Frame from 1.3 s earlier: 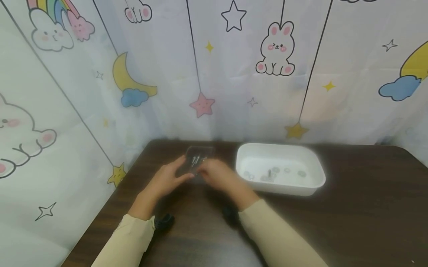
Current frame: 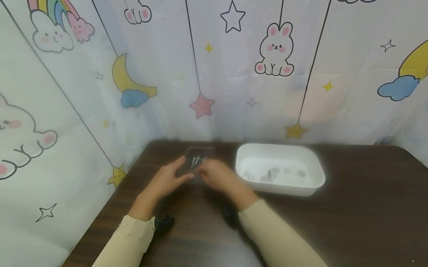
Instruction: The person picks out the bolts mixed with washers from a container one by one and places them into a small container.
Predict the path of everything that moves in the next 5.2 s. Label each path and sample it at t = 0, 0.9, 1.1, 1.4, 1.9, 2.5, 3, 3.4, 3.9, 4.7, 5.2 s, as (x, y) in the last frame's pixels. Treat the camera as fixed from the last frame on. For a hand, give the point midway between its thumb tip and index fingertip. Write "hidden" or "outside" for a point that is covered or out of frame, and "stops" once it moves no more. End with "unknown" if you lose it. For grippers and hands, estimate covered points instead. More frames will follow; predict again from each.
small metal bolt: (270, 174) (270, 174) (270, 174) (270, 174) (270, 174) (271, 172) (271, 169) (269, 169) (267, 165) (264, 165) (260, 157)
left hand: (190, 167) (191, 163) (199, 161) (215, 160) (245, 164) stops
right hand: (199, 175) (215, 158) (224, 157) (245, 156) (268, 164) (272, 174) (272, 174) (271, 175) (267, 171) (266, 165) (260, 157)

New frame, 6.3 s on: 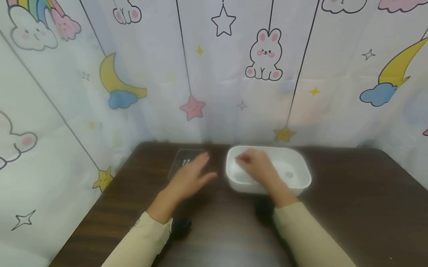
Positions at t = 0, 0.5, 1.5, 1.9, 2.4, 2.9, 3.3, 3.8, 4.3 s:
small metal bolt: (237, 159) (225, 155) (186, 174) hidden hidden hidden hidden hidden hidden
left hand: (214, 165) (182, 167) (178, 169) (178, 169) unknown
right hand: (239, 160) (226, 157) (189, 174) stops

